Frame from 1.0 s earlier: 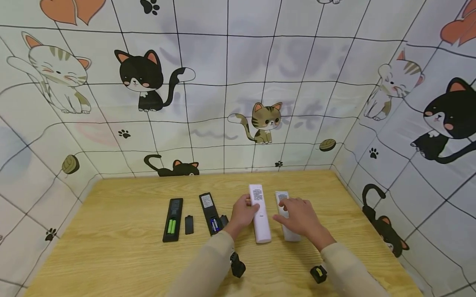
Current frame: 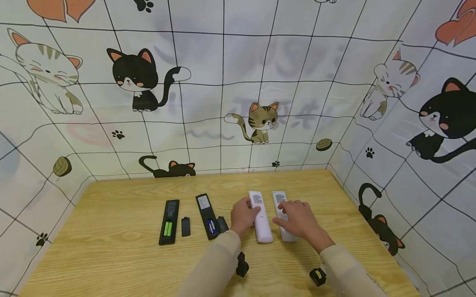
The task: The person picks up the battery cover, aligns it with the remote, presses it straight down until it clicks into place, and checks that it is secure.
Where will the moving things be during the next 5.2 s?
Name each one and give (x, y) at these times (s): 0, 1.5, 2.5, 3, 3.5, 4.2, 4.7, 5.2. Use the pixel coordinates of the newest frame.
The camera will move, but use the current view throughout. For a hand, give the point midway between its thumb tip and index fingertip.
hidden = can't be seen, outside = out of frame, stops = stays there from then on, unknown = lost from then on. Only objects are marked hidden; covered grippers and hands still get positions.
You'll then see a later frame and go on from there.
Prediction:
left hand: (259, 205) (215, 194) (206, 205) (207, 205) (209, 206) (209, 205) (211, 205) (211, 197)
right hand: (279, 215) (249, 218) (226, 223) (223, 223) (222, 224) (222, 223) (226, 219) (228, 218)

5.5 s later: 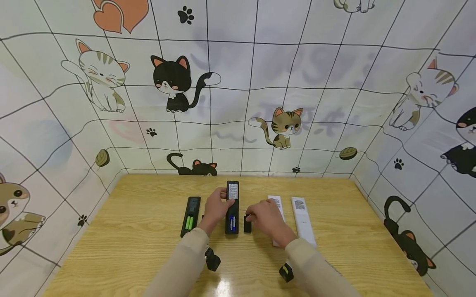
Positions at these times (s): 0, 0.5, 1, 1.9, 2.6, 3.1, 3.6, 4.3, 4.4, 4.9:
black remote with white label and blue batteries: (232, 208) (239, 209) (249, 214) stops
black battery cover: (248, 224) (254, 224) (266, 226) (260, 232) (252, 232) stops
left hand: (234, 195) (241, 196) (249, 200) stops
right hand: (249, 217) (256, 216) (267, 219) (260, 225) (253, 227) (252, 227) (252, 226) (253, 225) (253, 225) (257, 219)

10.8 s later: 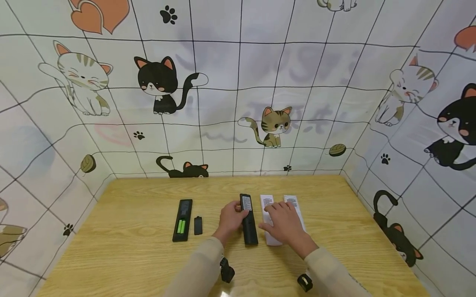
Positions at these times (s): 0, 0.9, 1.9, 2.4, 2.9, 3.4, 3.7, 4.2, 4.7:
left hand: (248, 207) (249, 210) (246, 210) (231, 201) (200, 196) (178, 201) (179, 206) (182, 207) (184, 208)

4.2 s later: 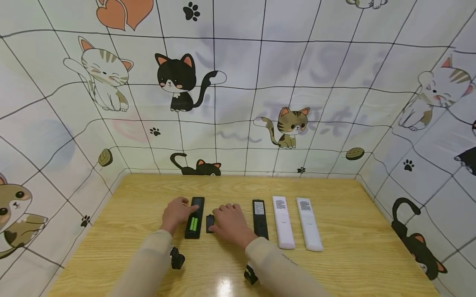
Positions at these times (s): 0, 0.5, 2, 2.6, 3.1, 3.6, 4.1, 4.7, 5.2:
black remote with green batteries: (195, 218) (195, 217) (196, 216) (196, 215) (200, 212) (219, 213) (235, 215) stops
black battery cover: (210, 224) (210, 223) (212, 226) (211, 227) (218, 226) (240, 225) (252, 226) (253, 227) (248, 226)
left hand: (195, 205) (196, 206) (198, 207) (197, 204) (201, 198) (220, 200) (235, 202) stops
right hand: (214, 221) (215, 221) (215, 223) (213, 220) (218, 220) (239, 218) (252, 219) (254, 220) (249, 220)

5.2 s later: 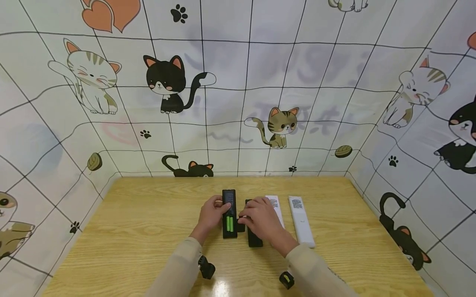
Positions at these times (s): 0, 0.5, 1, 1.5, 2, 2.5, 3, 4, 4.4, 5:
black battery cover: (241, 225) (232, 228) stops
right hand: (241, 220) (232, 219) (231, 218) (232, 217) (232, 217) (233, 218) (232, 218) (236, 215) stops

